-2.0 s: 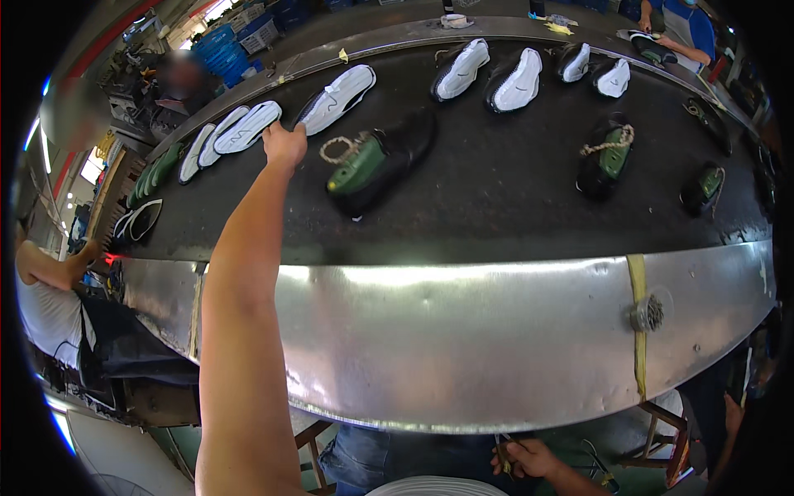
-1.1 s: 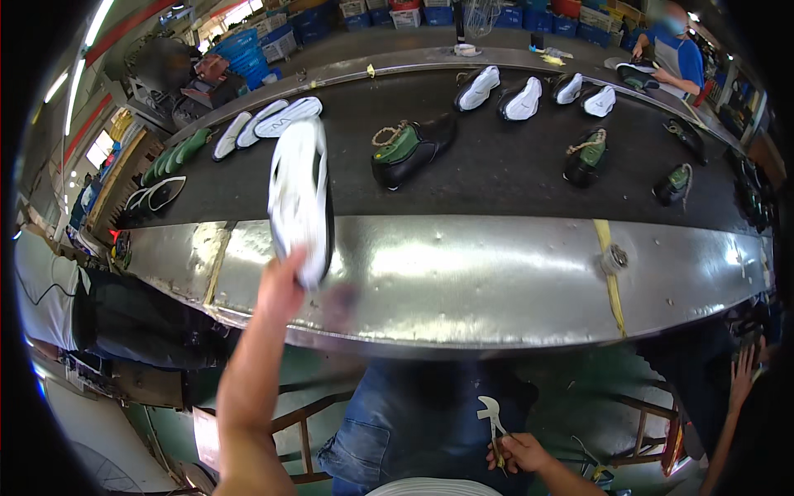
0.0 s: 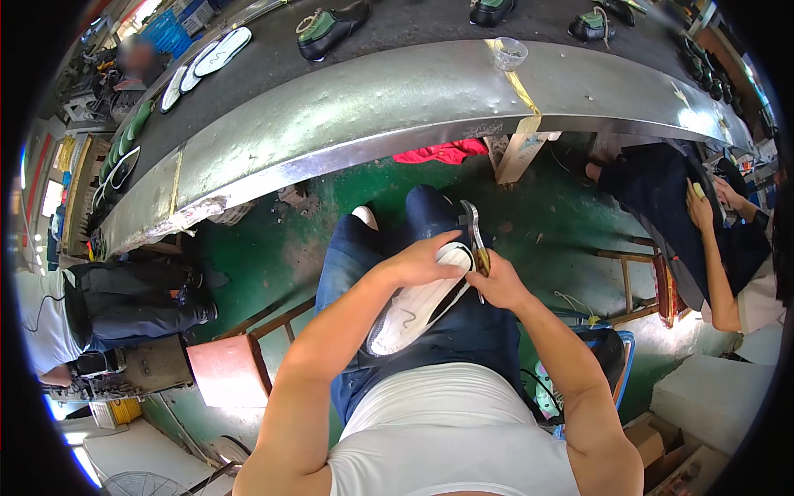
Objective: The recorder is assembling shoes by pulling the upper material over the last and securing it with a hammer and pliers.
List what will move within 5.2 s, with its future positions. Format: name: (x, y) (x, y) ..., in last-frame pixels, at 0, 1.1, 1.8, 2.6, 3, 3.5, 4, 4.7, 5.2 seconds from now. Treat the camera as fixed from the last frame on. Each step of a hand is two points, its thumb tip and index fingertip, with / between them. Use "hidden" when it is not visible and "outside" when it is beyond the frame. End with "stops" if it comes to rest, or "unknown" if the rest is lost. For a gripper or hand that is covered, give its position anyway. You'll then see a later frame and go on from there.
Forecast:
metal lasting pliers: (476, 241) (379, 292) (378, 263) (440, 350) (440, 350) (440, 350) (440, 350) (440, 350) (481, 322)
black shoe on green last, white insole: (419, 301) (345, 313) (353, 291) (419, 285) (424, 298) (425, 293) (415, 286) (407, 231) (424, 278)
left hand: (454, 261)/(452, 235) (328, 278)/(328, 249) (330, 252)/(323, 232) (409, 315)/(391, 262) (387, 275)/(400, 267) (389, 263)/(396, 253) (388, 254)/(397, 248) (413, 257)/(384, 212) (406, 256)/(404, 270)
right hand: (468, 274)/(475, 263) (397, 311)/(395, 301) (374, 293)/(389, 272) (442, 266)/(419, 285) (439, 280)/(423, 295) (442, 288)/(445, 303) (422, 322)/(404, 267) (469, 344)/(467, 305) (510, 354)/(497, 328)

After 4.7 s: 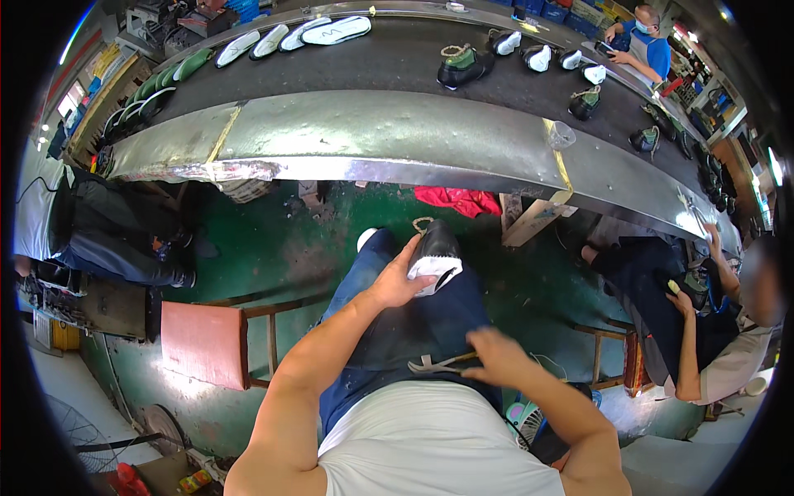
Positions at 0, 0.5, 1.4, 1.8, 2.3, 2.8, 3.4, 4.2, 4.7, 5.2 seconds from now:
metal lasting pliers: (448, 365) (487, 347) (451, 323) (464, 298) (478, 305) (470, 288) (467, 313) (471, 314) (468, 311) (463, 299)
black shoe on green last, white insole: (434, 257) (435, 303) (441, 307) (441, 306) (444, 304) (439, 309) (440, 301) (431, 306) (442, 303) (435, 305)
left hand: (434, 281)/(417, 234) (425, 279)/(416, 293) (411, 298)/(424, 295) (417, 297)/(419, 290) (433, 312)/(443, 285) (420, 317)/(410, 300) (418, 340)/(412, 292) (418, 301)/(423, 278) (435, 291)/(424, 298) (422, 277)/(435, 281)
right hand: (466, 369)/(471, 334) (501, 384)/(491, 361) (470, 348)/(473, 338) (475, 325)/(476, 304) (487, 330)/(489, 325) (472, 313)/(476, 316) (472, 338)/(472, 337) (473, 339)/(475, 333) (475, 339)/(475, 336) (470, 320)/(475, 321)

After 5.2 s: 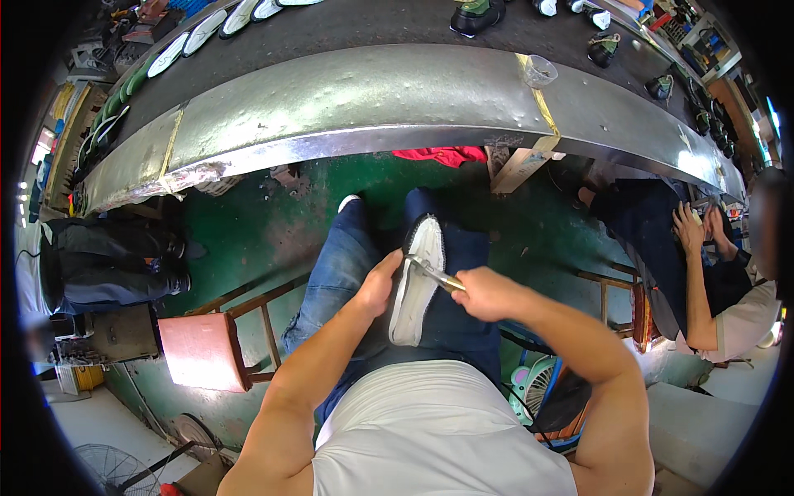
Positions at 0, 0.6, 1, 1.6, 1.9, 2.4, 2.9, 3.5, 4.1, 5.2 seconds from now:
metal lasting pliers: (440, 277) (447, 274) (433, 284) (442, 255) (452, 303) (445, 315) (444, 326) (440, 348) (459, 268) (450, 335)
black shoe on green last, white insole: (417, 279) (419, 279) (414, 277) (420, 282) (414, 282) (414, 284) (423, 283) (423, 281) (427, 281) (373, 174)
left hand: (398, 250)/(414, 251) (415, 257)/(412, 244) (412, 253)/(410, 243) (430, 261)/(415, 250) (429, 259)/(416, 251) (425, 264)/(407, 251) (429, 287)/(408, 248) (422, 304)/(398, 260) (420, 322)/(392, 274) (336, 167)/(393, 163)
right hand: (455, 295)/(462, 293) (459, 295)/(464, 294) (430, 306)/(429, 307) (455, 266)/(460, 283) (468, 320)/(465, 308) (458, 329)/(461, 317) (469, 341)/(473, 328) (464, 358)/(467, 348) (459, 300)/(464, 308) (411, 259)/(412, 224)

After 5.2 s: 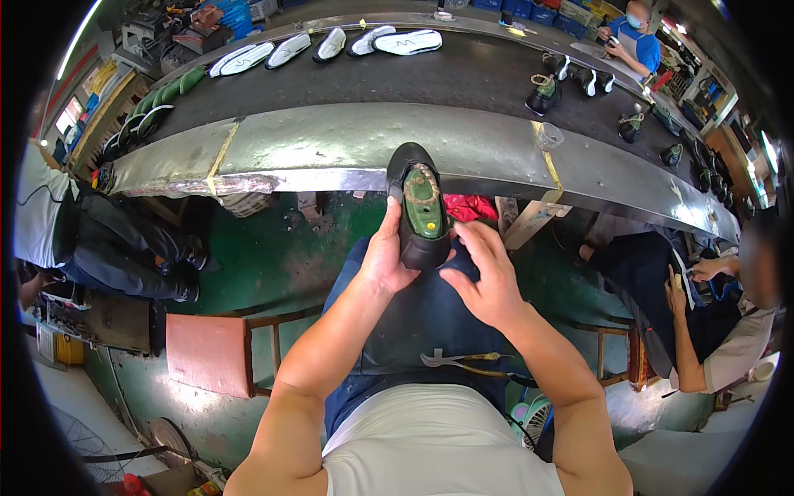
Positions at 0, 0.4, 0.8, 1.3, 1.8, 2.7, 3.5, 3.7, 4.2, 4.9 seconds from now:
black shoe on green last, white insole: (418, 206) (413, 206) (414, 205) (410, 201) (405, 199) (402, 205) (463, 77) stops
left hand: (388, 197)/(433, 200) (385, 205)/(431, 208) (384, 206)/(422, 205) (409, 252)/(405, 199) (381, 218)/(407, 205) (372, 210)/(395, 199) (416, 68)/(396, 72) (419, 125)/(404, 108) (329, 335)/(309, 327) (327, 368)/(307, 339)
right hand: (445, 273)/(450, 243) (433, 271)/(430, 258) (427, 267)/(433, 246) (425, 270)/(425, 260) (385, 280)/(389, 233) (451, 183)/(447, 191) (488, 173)/(497, 158) (494, 172)/(503, 159) (472, 376)/(475, 344) (494, 391)/(489, 366)

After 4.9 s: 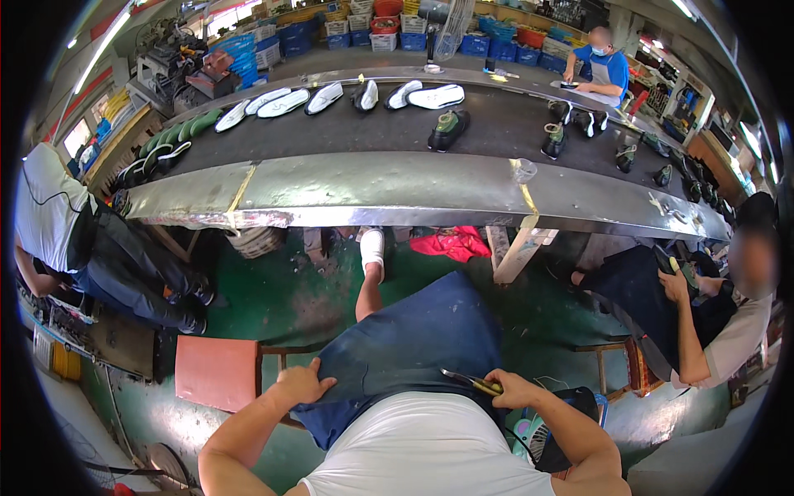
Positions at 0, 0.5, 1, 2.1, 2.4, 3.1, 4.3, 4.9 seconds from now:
metal lasting pliers: (475, 382) (487, 379) hidden (465, 201) (459, 187) (453, 189) (445, 184) (447, 185)
left hand: (333, 384)/(315, 359) (341, 393)/(337, 380) (349, 387)/(346, 375) (332, 395)/(322, 379) (312, 343)/(305, 331) (320, 185)/(309, 177) unknown
right hand: (493, 403)/(487, 382) (498, 399)/(490, 386) (501, 397)/(490, 382) (467, 213)/(475, 190) (466, 197)/(474, 180) (463, 196)/(472, 181) stops

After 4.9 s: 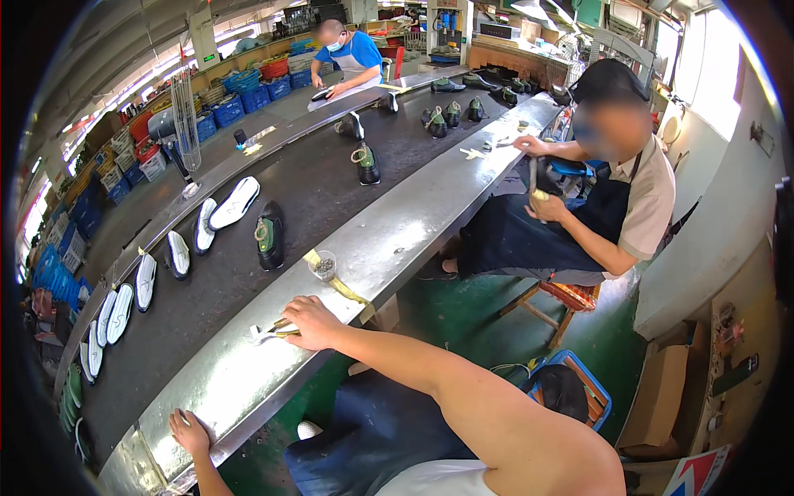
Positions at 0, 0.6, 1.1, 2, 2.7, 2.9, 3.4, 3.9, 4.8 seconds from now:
metal lasting pliers: (275, 330) (276, 330) (276, 330) (285, 325) (295, 324) (295, 322) (306, 329) (306, 341) (288, 317)
black shoe on green last, white insole: (119, 312) (119, 312) (119, 312) (119, 312) (119, 312) (119, 312) (119, 312) (133, 302) (313, 452)

